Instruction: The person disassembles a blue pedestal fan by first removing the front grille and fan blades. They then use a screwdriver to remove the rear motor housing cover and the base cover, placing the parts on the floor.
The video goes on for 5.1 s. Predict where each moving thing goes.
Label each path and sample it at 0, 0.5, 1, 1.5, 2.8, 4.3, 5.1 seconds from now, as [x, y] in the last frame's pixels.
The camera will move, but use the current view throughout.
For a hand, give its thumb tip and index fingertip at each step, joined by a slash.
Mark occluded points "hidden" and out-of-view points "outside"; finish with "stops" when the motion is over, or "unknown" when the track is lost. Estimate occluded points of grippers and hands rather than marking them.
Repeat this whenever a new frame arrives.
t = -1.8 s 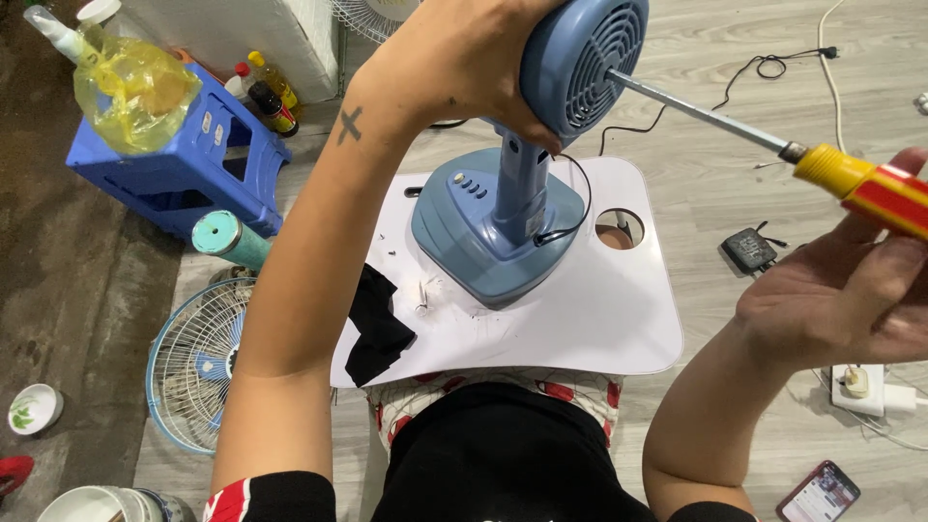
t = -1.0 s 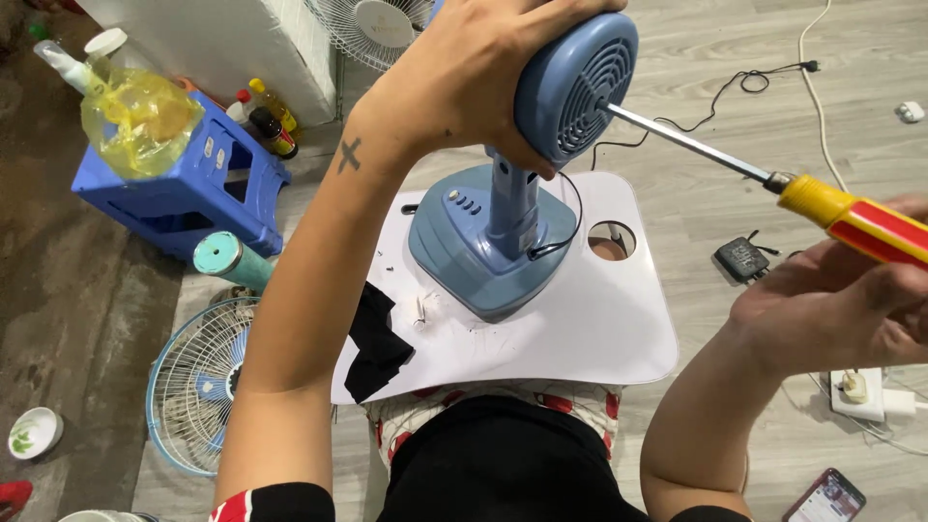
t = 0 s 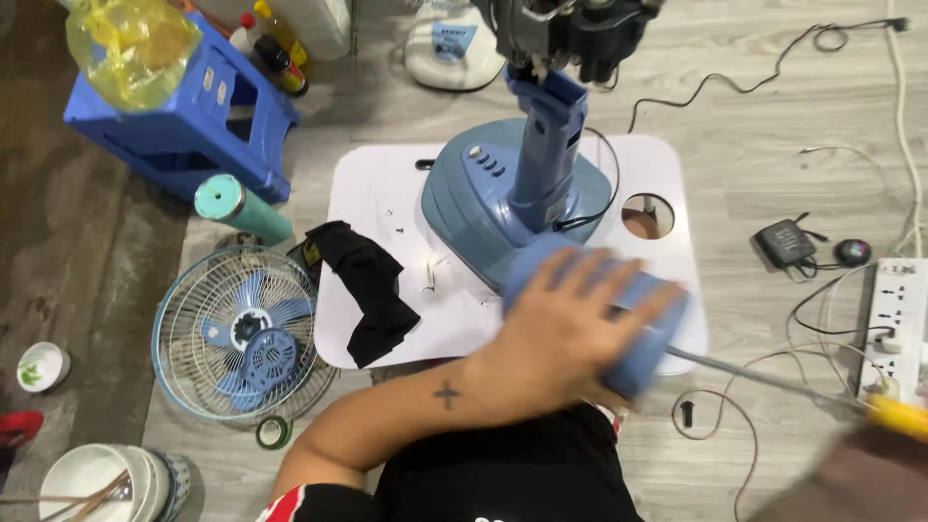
blue fan body with base and motor: [519, 196] [519, 196] [519, 196] [519, 196] [519, 196] [543, 206] [548, 209]
blue rear motor housing cover: [597, 312] [367, 242] [376, 223] [212, 296] [279, 300] stops
red and yellow screwdriver: [790, 249] [628, 287] [619, 303] [683, 299] [660, 280] [696, 265] [682, 159]
black cloth: [368, 290] [368, 290] [368, 290] [368, 290] [352, 261] [355, 281] [355, 281]
left hand: [638, 391]/[679, 276] [410, 244]/[420, 203] [411, 240]/[425, 191] [239, 291]/[159, 277] [371, 275]/[364, 260] [624, 119]/[588, 52] [468, 278]/[441, 221]

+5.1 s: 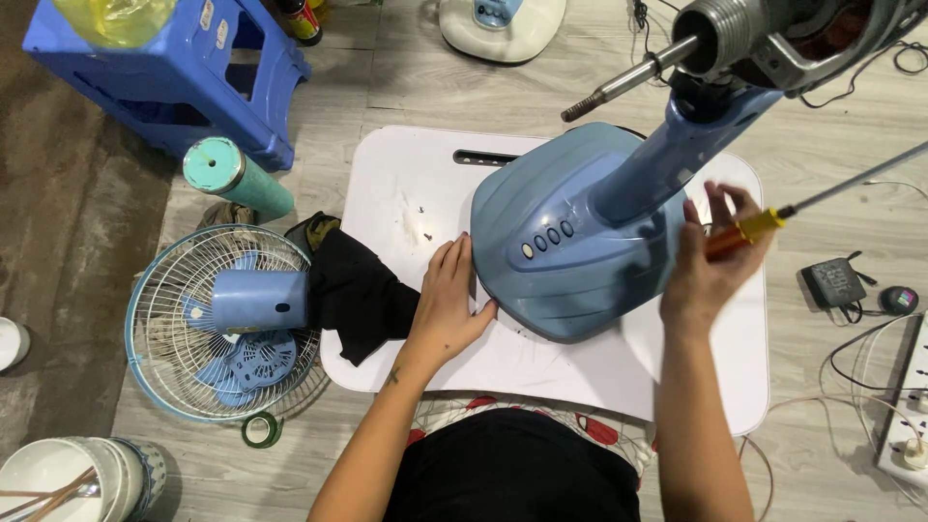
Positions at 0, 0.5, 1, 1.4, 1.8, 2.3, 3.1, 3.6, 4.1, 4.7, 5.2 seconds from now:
blue fan body with base and motor: [583, 229] [585, 225] [599, 219] [584, 235] [584, 242] [584, 242] [584, 242] [588, 264] [675, 219] [700, 253] [561, 256]
red and yellow screwdriver: [776, 218] [751, 146] [789, 122] [728, 154] [714, 257] [744, 360] [721, 369] [724, 339] [723, 333] [726, 330] [729, 328]
black cloth: [360, 297] [360, 297] [357, 283] [343, 283] [362, 282] stops
small dark olive pouch: [315, 232] [315, 232] [315, 232] [315, 232] [315, 232] [340, 248] [516, 123] [488, 137] stops
left hand: [493, 306]/[468, 238] [499, 307]/[472, 234] [479, 289]/[477, 284] [438, 281]/[435, 260] [342, 162]/[345, 144] [347, 225]/[347, 221] [540, 108]/[571, 66] [607, 223]/[643, 180] [711, 138]/[704, 65] [649, 55]/[627, 7] [555, 68]/[591, 57]
right hand: [689, 220]/[747, 198] [628, 160]/[710, 135] [662, 138]/[763, 90] [629, 181]/[717, 120] [745, 254]/[728, 256] [743, 355]/[748, 348] [705, 388]/[732, 350] [707, 351]/[733, 317] [703, 341]/[724, 317] [709, 351]/[731, 322] [784, 276]/[775, 234]

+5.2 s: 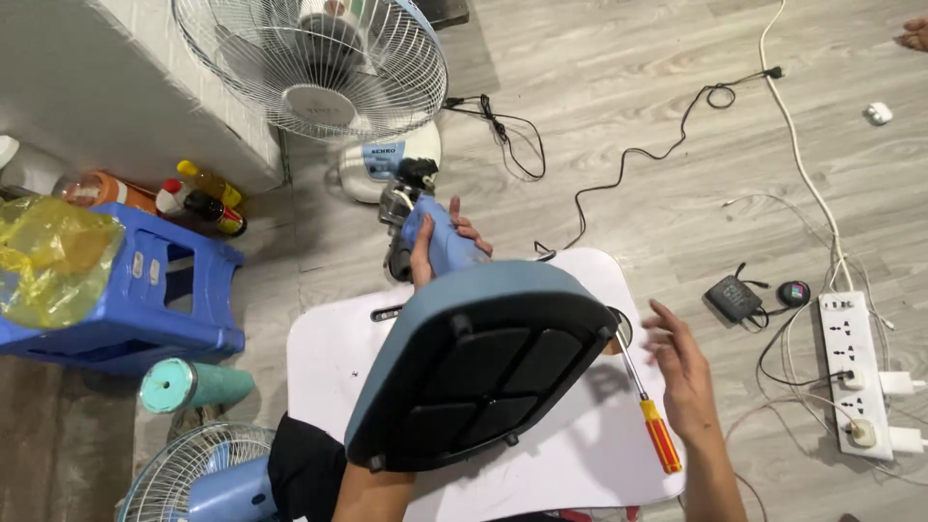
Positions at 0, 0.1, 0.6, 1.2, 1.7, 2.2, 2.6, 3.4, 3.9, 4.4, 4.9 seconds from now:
blue fan body with base and motor: [481, 370] [484, 359] [498, 343] [501, 281] [431, 275] [411, 287] [415, 306] [425, 308] [418, 319] [420, 327] [412, 333]
red and yellow screwdriver: [648, 407] [648, 407] [648, 407] [648, 407] [648, 407] [648, 407] [648, 407] [629, 390] [605, 387] [573, 427] [585, 392]
left hand: [426, 218]/[455, 197] [425, 217]/[453, 200] [442, 227]/[475, 219] [432, 357]/[422, 281] [383, 317]/[373, 287] [379, 315]/[339, 280] [384, 330]/[343, 298] [384, 341]/[367, 306] [384, 345]/[360, 306] [391, 341]/[367, 299] [397, 352]/[366, 296]
right hand: [660, 347]/[647, 305] [645, 348]/[612, 293] [597, 336]/[563, 307] [645, 270]/[629, 251] [553, 234]/[550, 240] [502, 237]/[503, 253] [500, 253]/[502, 267] [611, 370]/[622, 342] [599, 387]/[603, 355] [527, 332]/[574, 250] [508, 325]/[543, 255]

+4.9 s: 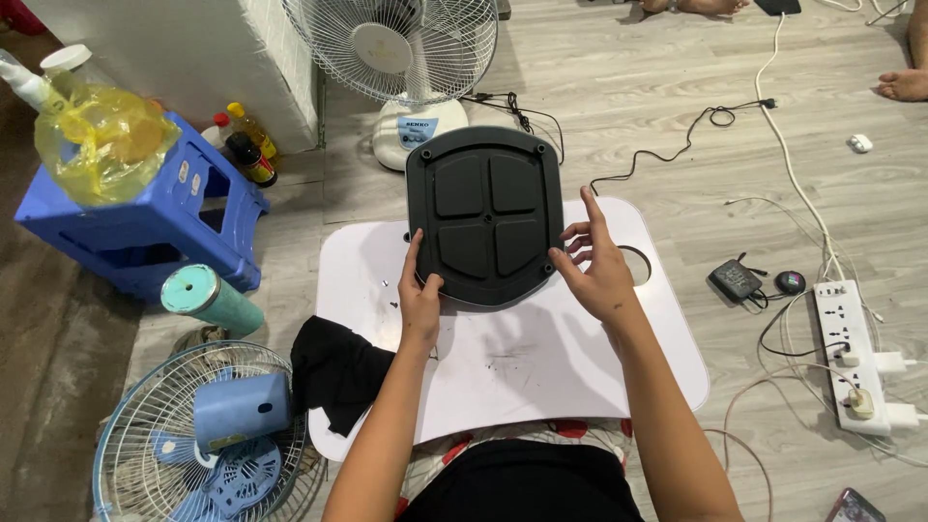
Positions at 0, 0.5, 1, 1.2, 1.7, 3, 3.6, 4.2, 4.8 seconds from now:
blue fan body with base and motor: [486, 218] [485, 204] [498, 193] [511, 187] stops
red and yellow screwdriver: [615, 316] [615, 315] [613, 321] [611, 314] [630, 305] [576, 301] [571, 295] [568, 284] [572, 274]
left hand: [440, 284]/[419, 230] [435, 288]/[415, 234] [441, 284]/[461, 254] [512, 283]/[532, 256] [544, 281]/[557, 249] [538, 281]/[538, 240] stops
right hand: [550, 252]/[584, 190] [612, 329]/[625, 290] [618, 352]/[623, 321] [618, 342]/[624, 315] [654, 323]/[667, 309] [575, 325]/[602, 304] [571, 311]/[589, 283] [560, 297]/[581, 281] [567, 286]/[580, 263]

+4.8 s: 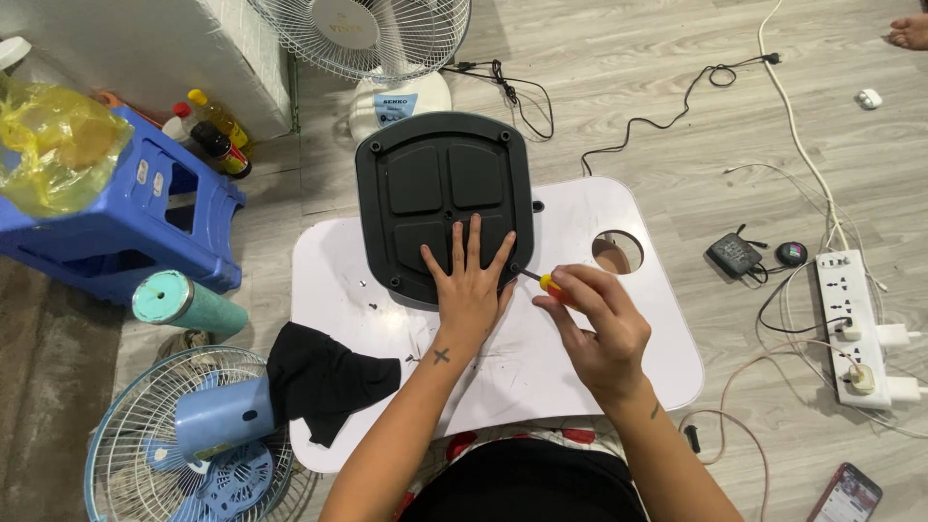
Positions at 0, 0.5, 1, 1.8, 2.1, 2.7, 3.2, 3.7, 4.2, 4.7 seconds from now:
right hand: [540, 296]/[553, 273] [547, 295]/[547, 282] [536, 314]/[519, 301] [539, 310]/[539, 294] [536, 305]/[536, 294] [536, 298]/[554, 278] [550, 288]/[553, 278] [543, 299]/[539, 288] [558, 289]/[560, 273] [564, 291]/[568, 270]

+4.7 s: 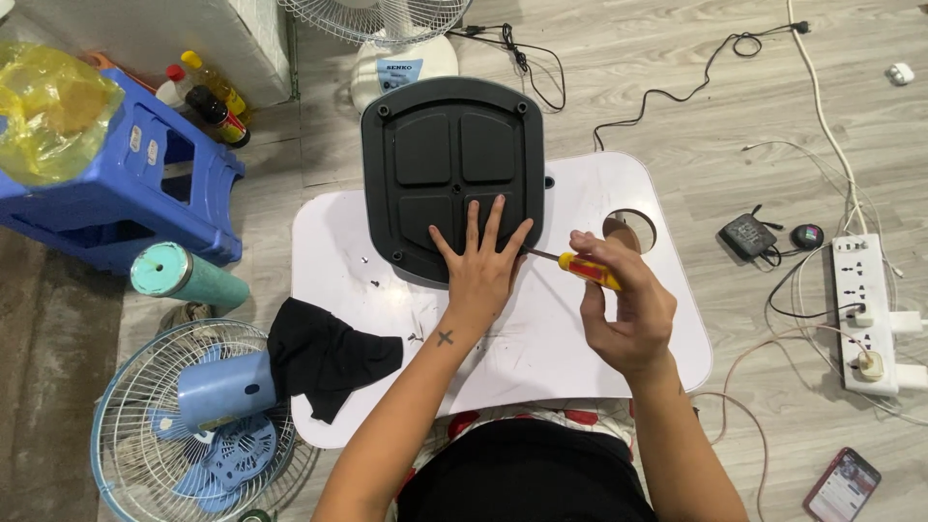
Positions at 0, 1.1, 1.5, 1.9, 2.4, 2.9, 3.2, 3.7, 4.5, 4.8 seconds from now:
red and yellow screwdriver: [566, 261] [570, 267] [571, 268] [570, 264] [572, 265] [574, 265] [575, 264] [571, 265] [638, 254] [578, 251]
left hand: [522, 252]/[531, 220] [526, 252]/[526, 233] [524, 253]/[526, 241] [522, 253]/[527, 240] [526, 254]/[527, 240] [527, 256]/[527, 241] [527, 256]/[527, 241] [527, 256]/[527, 242] [527, 250]/[519, 240] [520, 245]/[519, 232]
right hand: [581, 269]/[588, 246] [579, 277]/[594, 265] [580, 282]/[602, 258] [580, 280]/[601, 257] [583, 275]/[612, 252] [592, 271]/[617, 243] [594, 271]/[623, 241] [580, 276]/[608, 254] [665, 204]/[686, 165] [552, 203]/[574, 163]

